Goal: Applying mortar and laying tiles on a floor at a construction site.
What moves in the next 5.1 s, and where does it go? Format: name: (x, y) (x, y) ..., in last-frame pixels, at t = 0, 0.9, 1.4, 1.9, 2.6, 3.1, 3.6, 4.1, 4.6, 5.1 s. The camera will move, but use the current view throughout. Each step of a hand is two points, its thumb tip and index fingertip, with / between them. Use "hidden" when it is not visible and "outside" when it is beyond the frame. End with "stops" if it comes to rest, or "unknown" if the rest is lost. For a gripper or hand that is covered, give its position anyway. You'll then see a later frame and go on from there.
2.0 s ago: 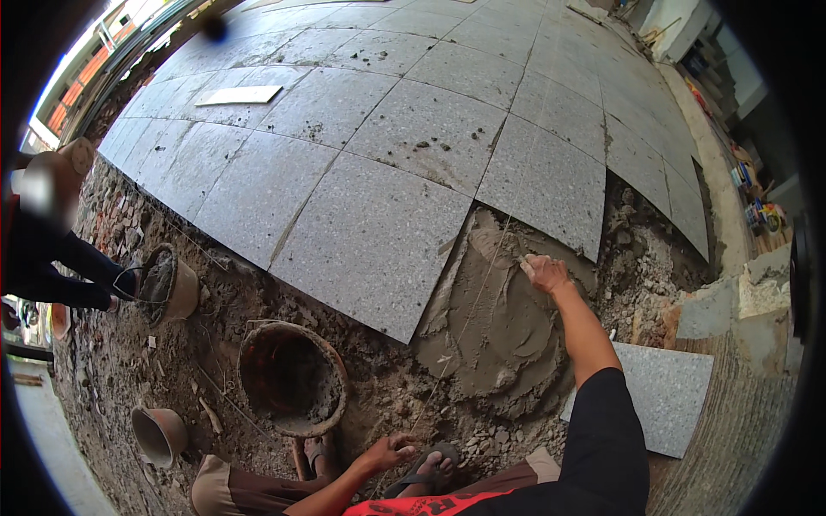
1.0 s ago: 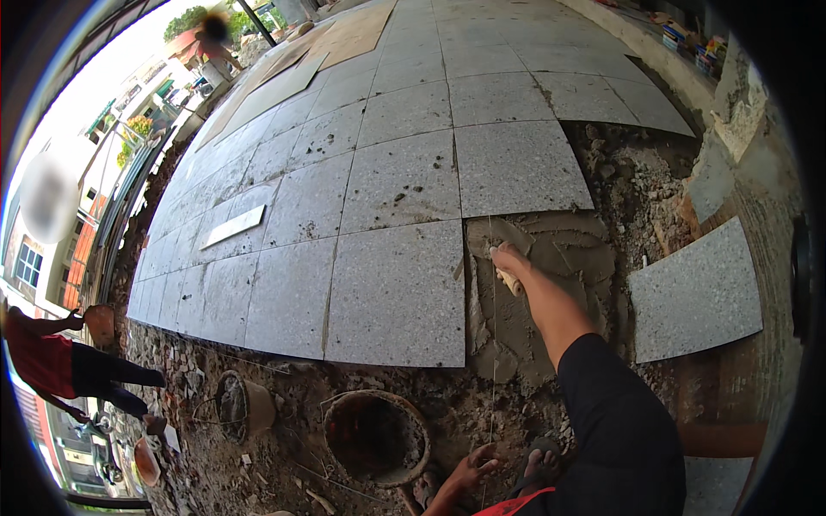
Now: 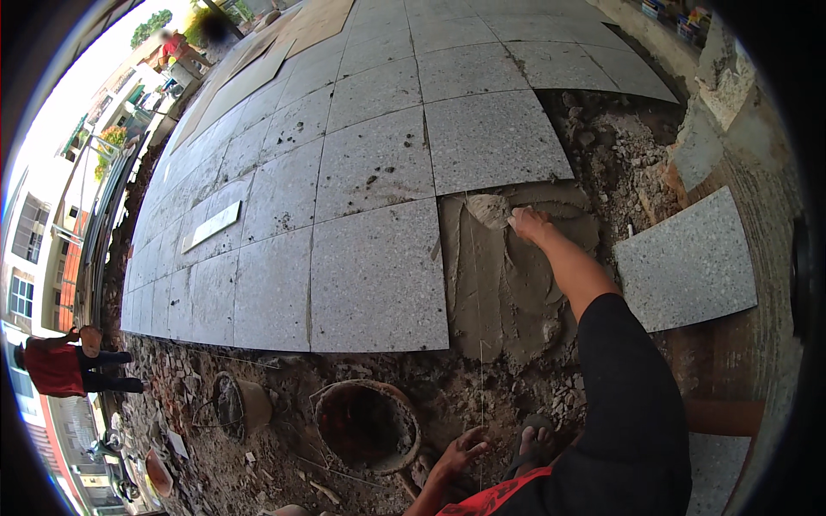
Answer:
steel trowel with wooden handle: (497, 214) (487, 329) (564, 337) (447, 394) (415, 445) (447, 416) (521, 372) (478, 392) (540, 354) (532, 354)
large mortar-crusted bucket with wire handle: (368, 427) (368, 427) (368, 427) (394, 411) (411, 416) (369, 422) (361, 428) stops
left hand: (488, 443)/(483, 428) (498, 438)/(494, 420) (404, 415)/(401, 394) (337, 397)/(343, 398) (370, 402)/(368, 392) (320, 410)/(312, 409) (529, 443)/(521, 428) (538, 444)/(531, 429) (520, 440)/(516, 431) (509, 442)/(509, 439)
right hand: (511, 221)/(518, 217) (498, 337)/(507, 335) (589, 341)/(595, 336) (489, 411)/(492, 402) (432, 462)/(436, 458) (482, 445)/(492, 433) (527, 393)/(532, 377) (503, 414)/(510, 403) (562, 384)/(571, 382) (553, 372)/(561, 361)

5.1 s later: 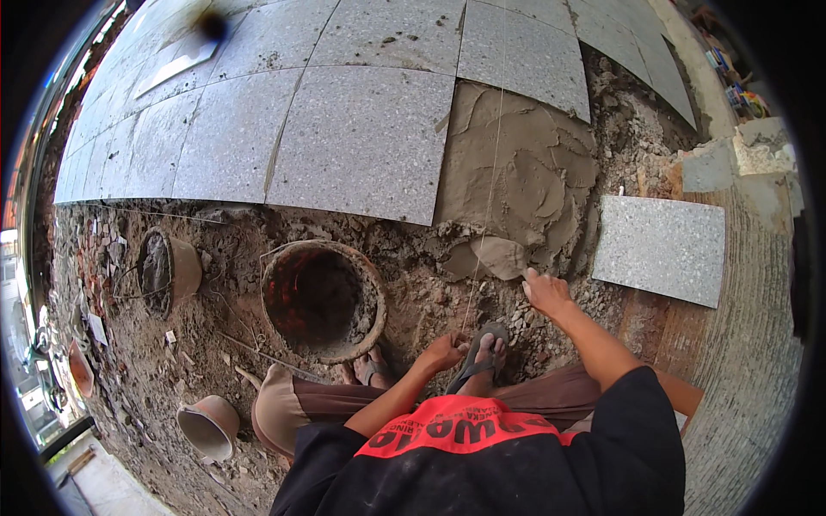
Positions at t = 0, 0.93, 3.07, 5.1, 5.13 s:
steel trowel with wooden handle: (508, 262) (539, 273) (401, 309) (568, 243) (566, 245)
large mortar-crusted bucket with wire handle: (324, 301) (324, 301) (389, 278) (368, 271) (364, 271)
left hand: (468, 347)/(464, 345) (452, 333)/(444, 325) (339, 270)/(332, 250) (325, 242)/(322, 225) (321, 243)/(318, 226)
right hand: (526, 287)/(535, 279) (540, 288)/(541, 294) (444, 344)/(451, 332) (565, 253)/(568, 259) (563, 259)/(563, 266)

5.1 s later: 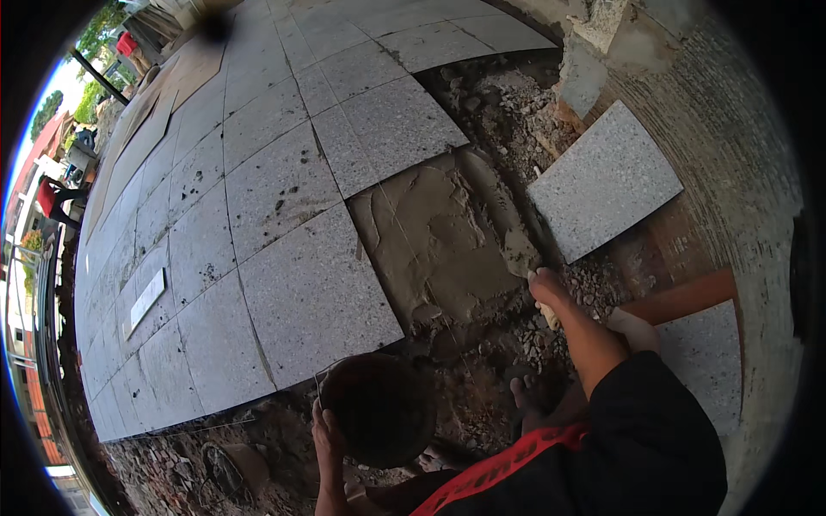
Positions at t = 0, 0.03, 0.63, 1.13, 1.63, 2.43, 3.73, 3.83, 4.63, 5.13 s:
steel trowel with wooden handle: (524, 261) (523, 266) (410, 381) (405, 437) (530, 304) (478, 310) (514, 343) (450, 367) (401, 433) (442, 329)
large mortar-crusted bucket with wire handle: (376, 409) (373, 410) (397, 404) (390, 401) (374, 417) (374, 417) (371, 419) (376, 414) (382, 411) (359, 440)
left hand: (327, 410)/(320, 397) (325, 412)/(318, 399) (359, 409)/(349, 399) (329, 416)/(325, 406) (319, 427)/(318, 416) (321, 420)/(320, 410) (313, 417)/(312, 408) (319, 413)/(316, 404) (323, 420)/(320, 411) (302, 442)/(287, 435)
right hand: (527, 272)/(534, 273) (528, 279)/(534, 283) (429, 384)/(427, 379) (432, 451)/(434, 441) (536, 319)/(539, 311) (502, 329)/(508, 319) (522, 352)/(529, 348) (484, 382)/(489, 372) (444, 443)/(444, 430) (478, 358)/(488, 343)

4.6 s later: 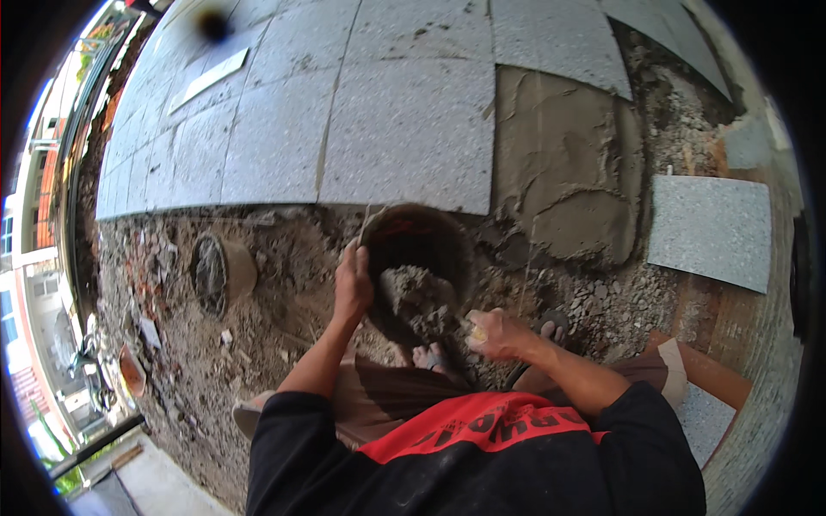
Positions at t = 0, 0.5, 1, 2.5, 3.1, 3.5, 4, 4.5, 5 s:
steel trowel with wooden handle: (432, 306) (538, 226) (599, 141) (593, 114) (620, 139) (634, 148) (642, 138) (566, 109) (521, 101)
large mortar-crusted bucket with wire handle: (416, 275) (370, 293) (378, 289) stops
left hand: (361, 251)/(359, 240) (317, 266)/(304, 253) (525, 307)/(516, 301) (513, 320)/(505, 315) (519, 323)/(509, 312) (517, 327)/(505, 313) (521, 330)/(511, 316) (523, 329)/(515, 314) (527, 335)/(517, 317)
right hand: (469, 340)/(474, 327) (555, 276)/(567, 268) (615, 170)/(618, 176) (591, 126)/(595, 138) (627, 154)/(627, 167) (645, 169)/(649, 165) (646, 144)/(640, 154) (577, 130)/(579, 121) (550, 130)/(549, 119)

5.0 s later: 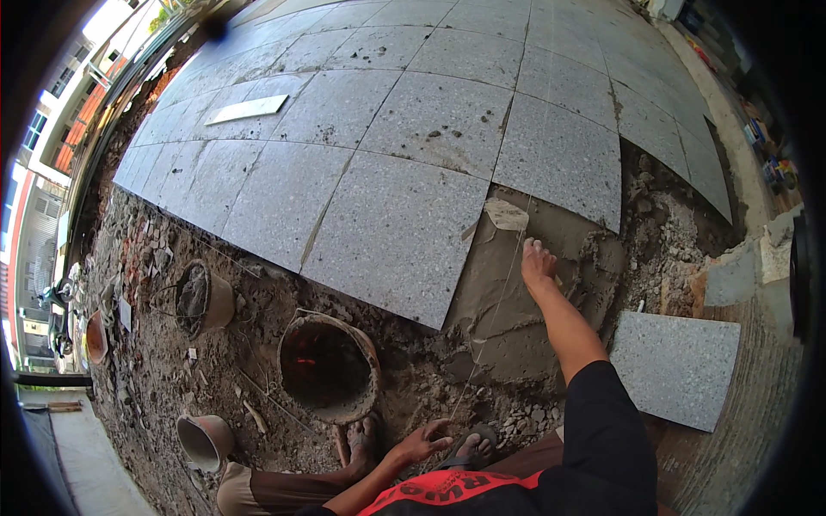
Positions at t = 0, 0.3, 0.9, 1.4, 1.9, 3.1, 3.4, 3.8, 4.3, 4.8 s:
steel trowel with wooden handle: (511, 219) (489, 297) (559, 259) (556, 351) (538, 325) (386, 382) (361, 396) (372, 390) (617, 386) (410, 346)
large mortar-crusted bucket with wire handle: (329, 368) (329, 368) (329, 368) (329, 368) (329, 360) (368, 381) (366, 380) (376, 366) (367, 363) (387, 362)
left hand: (452, 440)/(449, 421) (452, 438)/(449, 419) (442, 433)/(436, 412) (402, 409)/(402, 383) (281, 364)/(267, 364) (327, 397)/(321, 376) (324, 393)/(317, 375) (325, 382)/(318, 371) (319, 380)/(317, 367) (359, 385)/(348, 367)
right hand: (531, 254)/(533, 242) (519, 324)/(517, 309) (556, 280)/(555, 287) (573, 364)/(563, 374) (554, 335)/(548, 347) (404, 412)/(403, 408) (371, 425)/(372, 418) (392, 437)/(399, 431) (562, 420)/(578, 417) (427, 383)/(431, 372)

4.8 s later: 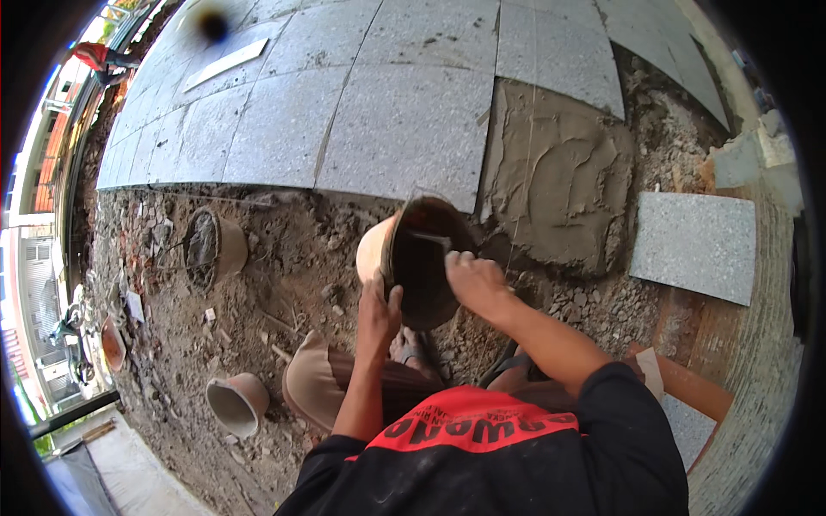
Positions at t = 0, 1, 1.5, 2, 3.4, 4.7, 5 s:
steel trowel with wooden handle: (436, 243) (377, 301) (515, 267) (545, 274) (579, 253) (598, 244) (593, 241)
large mortar-crusted bucket with wire handle: (417, 262) (378, 280) (355, 289) (355, 289) (355, 289) (367, 291) (302, 297)
left hand: (393, 290)/(378, 274) (336, 315)/(322, 304) (474, 326)/(470, 306) (488, 354)/(481, 338) (475, 362)/(478, 343) (317, 294)/(317, 292) (265, 324)/(264, 326)
right hand: (461, 277)/(462, 266) (413, 348)/(409, 338) (495, 309)/(503, 297) (556, 304)/(566, 297) (597, 274)/(604, 275) (614, 263)/(617, 258) (615, 268)/(620, 260)

